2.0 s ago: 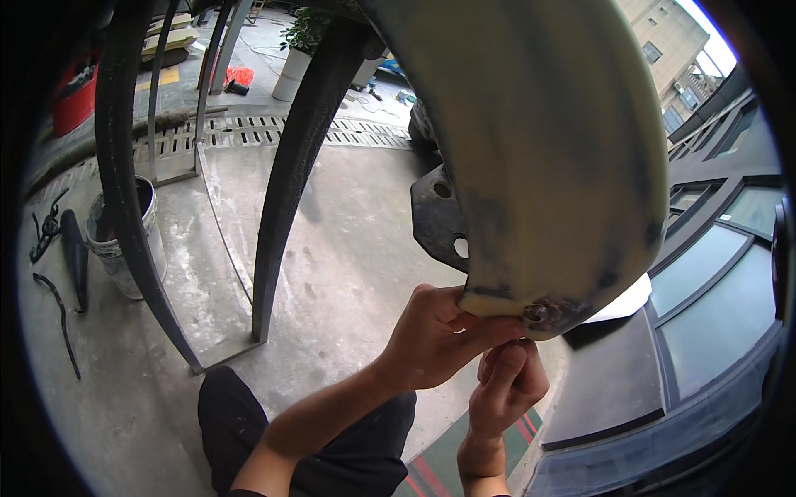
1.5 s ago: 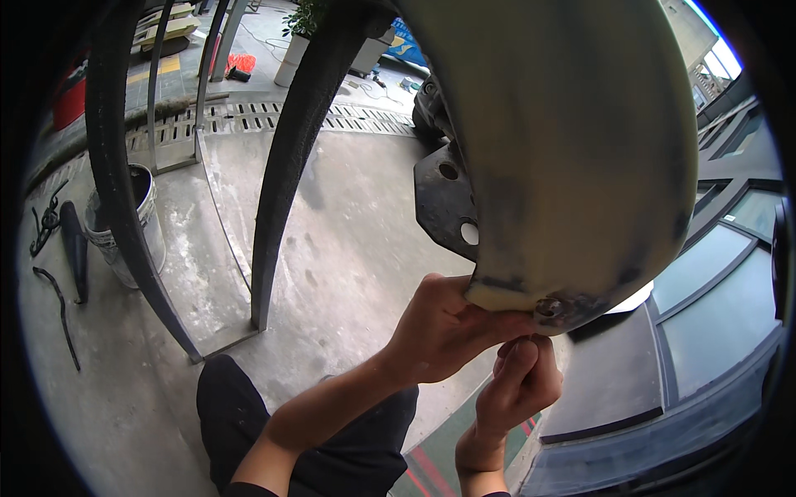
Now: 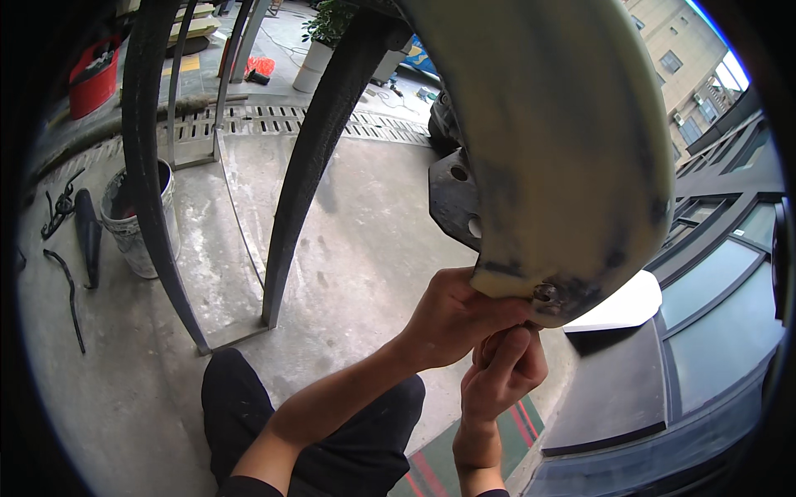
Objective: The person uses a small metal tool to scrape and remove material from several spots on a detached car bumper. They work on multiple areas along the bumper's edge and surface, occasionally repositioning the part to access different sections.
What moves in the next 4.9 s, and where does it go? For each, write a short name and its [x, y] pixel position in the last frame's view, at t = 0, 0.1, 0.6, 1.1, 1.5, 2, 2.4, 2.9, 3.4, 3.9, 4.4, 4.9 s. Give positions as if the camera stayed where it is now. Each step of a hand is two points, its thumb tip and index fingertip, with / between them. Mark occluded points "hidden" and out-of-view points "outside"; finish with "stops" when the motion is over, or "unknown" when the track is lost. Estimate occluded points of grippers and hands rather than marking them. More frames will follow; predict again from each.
small metal scraping tool: hidden hidden [525, 311] [528, 327] [524, 325] [519, 323] [523, 324] [523, 323] [524, 319] [518, 323] hidden hidden
sanded beige car bumper: [557, 143] [558, 142] [554, 142] [556, 140] [553, 132] [555, 132] [552, 133] [548, 129] [548, 133] stops
right hand: [524, 329]/[496, 352] [524, 328]/[494, 355] [526, 323]/[503, 355] [530, 339]/[505, 340] [529, 335]/[495, 351] [512, 333]/[480, 357] [521, 332]/[499, 342] [526, 334]/[498, 355] [528, 332]/[504, 349] [518, 324]/[489, 335] [516, 323]/[478, 328] [528, 316]/[497, 354]

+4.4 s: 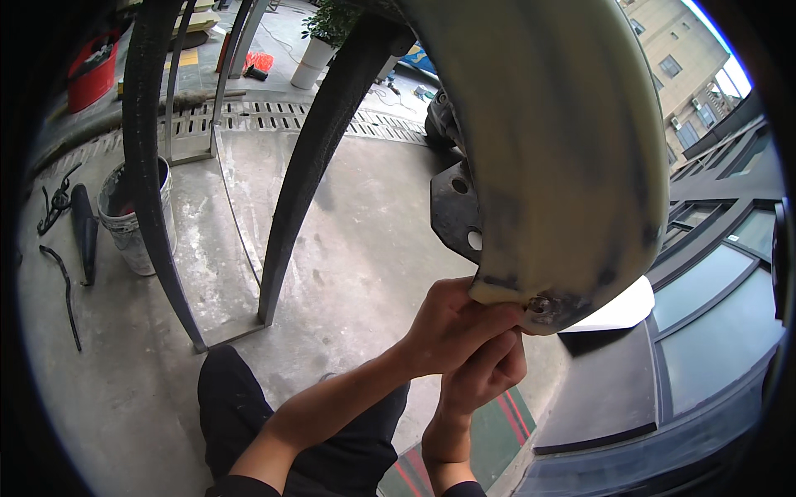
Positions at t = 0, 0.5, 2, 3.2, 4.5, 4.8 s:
small metal scraping tool: hidden hidden [520, 315] [519, 314] [490, 317] [491, 319]
sanded beige car bumper: [556, 149] [555, 148] [550, 149] [548, 136] [528, 142] [525, 150]
left hand: [513, 312]/[517, 307] [511, 307]/[515, 306] [510, 301]/[517, 294] [510, 300]/[512, 303] [490, 302]/[489, 289] [489, 296]/[494, 287]
right hand: [514, 328]/[477, 331] [525, 322]/[495, 356] [516, 326]/[498, 332] [524, 329]/[497, 355] [494, 340]/[467, 349] [490, 343]/[463, 349]

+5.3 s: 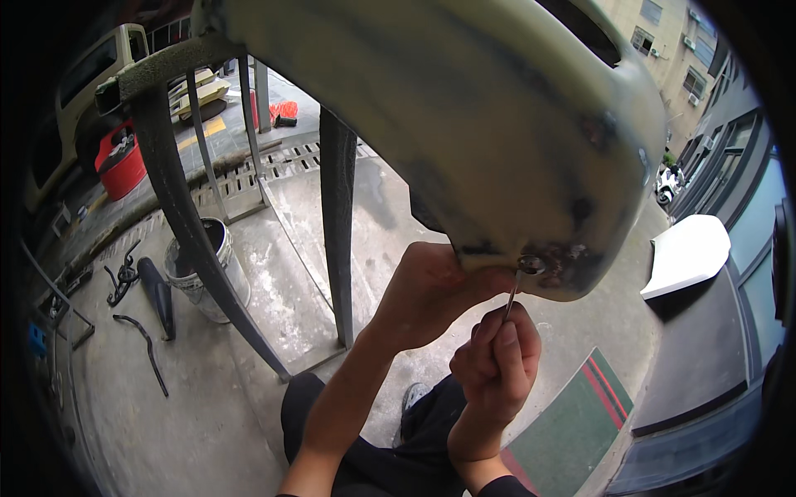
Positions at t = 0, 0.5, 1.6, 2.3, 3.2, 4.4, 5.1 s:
sanded beige car bumper: [495, 112] [488, 102] [477, 97] [499, 105] [499, 108] [499, 98] [507, 104]
left hand: [504, 275]/[510, 266] [504, 271]/[510, 267] [496, 273]/[505, 277] [503, 274]/[509, 262] [494, 266]/[498, 259] [502, 272]/[497, 260] [447, 188]/[461, 175]
right hand: [513, 325]/[487, 341] [513, 320]/[490, 342] [508, 306]/[479, 318] [514, 314]/[484, 329] [517, 316]/[483, 328] [512, 309]/[492, 330] [515, 316]/[487, 332]

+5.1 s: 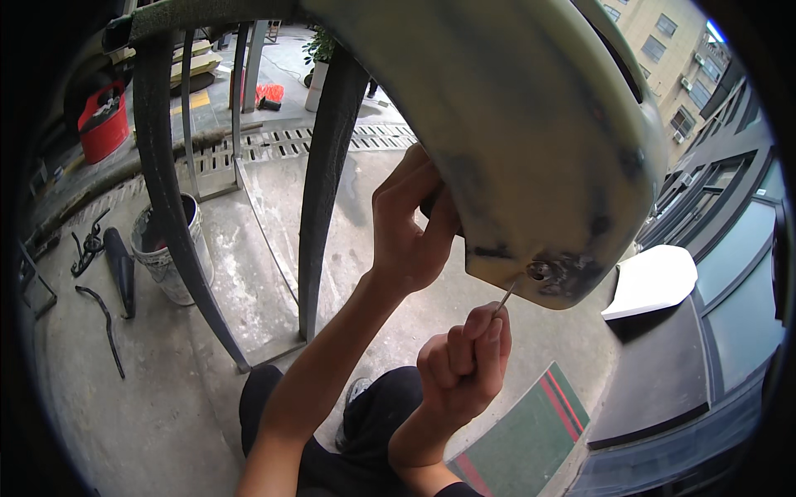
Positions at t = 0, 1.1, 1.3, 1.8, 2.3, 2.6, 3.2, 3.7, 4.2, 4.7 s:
small metal scraping tool: [505, 298] [507, 298] [512, 300] [511, 300] [510, 304] [507, 299] [503, 303] [512, 303] [515, 311] [516, 302]
left hand: [451, 189]/[465, 178] [449, 200]/[468, 181] [447, 202]/[468, 183] [451, 203]/[472, 193] [460, 202]/[483, 195] [462, 207]/[485, 206] [450, 214]/[474, 202] [457, 206]/[471, 204] [461, 213]/[486, 205] [464, 206]/[476, 201]
right hand: [503, 322]/[475, 335] [500, 323]/[473, 337] [505, 324]/[479, 332] [505, 321]/[477, 329] [507, 327]/[481, 336] [499, 318]/[472, 338] [481, 314]/[465, 315] [502, 321]/[474, 326] [508, 331]/[480, 340] [512, 320]/[484, 326]

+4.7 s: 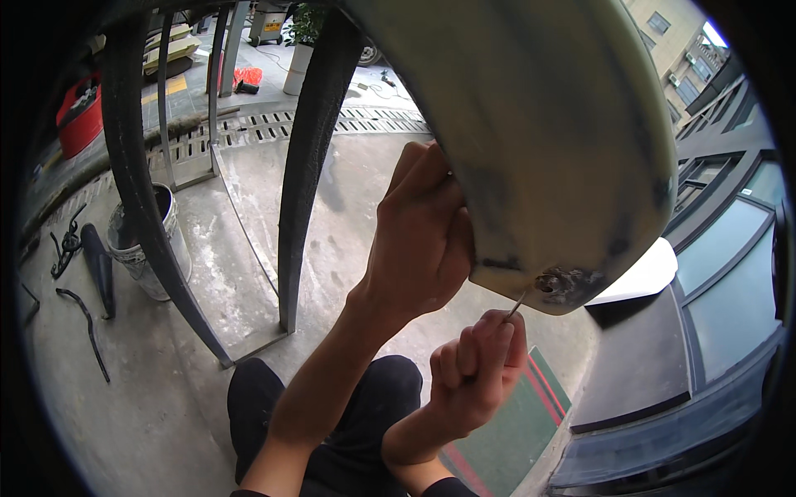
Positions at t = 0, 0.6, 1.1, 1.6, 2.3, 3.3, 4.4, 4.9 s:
small metal scraping tool: [516, 306] [512, 310] [513, 306] [507, 301] [515, 302] [493, 326] [467, 312] [476, 311]
sanded beige car bumper: [540, 127] [543, 130] [536, 121] [531, 122] [544, 111] [510, 122] [481, 75] [494, 86]
left hand: [468, 207]/[479, 201] [462, 210]/[484, 195] [472, 207]/[474, 200] [468, 206]/[473, 201] [465, 204]/[488, 202] [466, 229]/[480, 204] [479, 297]/[488, 229] [487, 299]/[496, 238]
right hand: [513, 324]/[484, 330] [507, 328]/[478, 337] [511, 322]/[483, 336] [491, 311]/[467, 316] [509, 319]/[478, 324] [482, 343]/[452, 360] [461, 326]/[421, 357] [472, 326]/[427, 364]

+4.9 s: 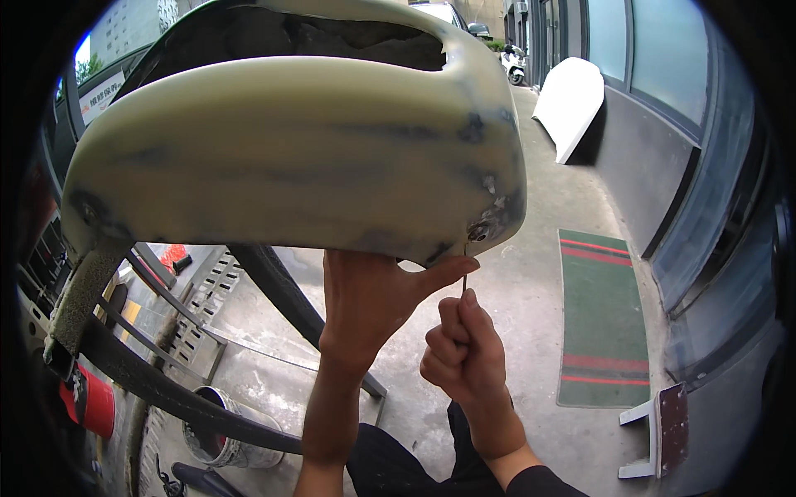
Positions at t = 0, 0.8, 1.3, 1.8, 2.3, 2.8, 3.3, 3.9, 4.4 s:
small metal scraping tool: [464, 278] [458, 267] [476, 275] [465, 285] [489, 278] [512, 270] [467, 266] [462, 262] [466, 260]
sanded beige car bumper: [330, 139] [331, 159] [337, 146] [342, 151] [336, 172] [342, 161] [340, 153] stops
left hand: [460, 266]/[428, 226] [453, 274]/[421, 237] [469, 274]/[428, 228] [465, 279]/[426, 229] [458, 283]/[424, 245] [461, 277]/[429, 228] [466, 280]/[429, 231] [468, 271]/[432, 233] [465, 275]/[428, 227]
right hand: [471, 289]/[467, 338] [460, 286]/[448, 333] [472, 286]/[457, 326] [472, 291]/[473, 340] [449, 289]/[437, 326] [513, 278]/[497, 327] [472, 284]/[468, 336] [462, 285]/[462, 328] [470, 278]/[467, 328]

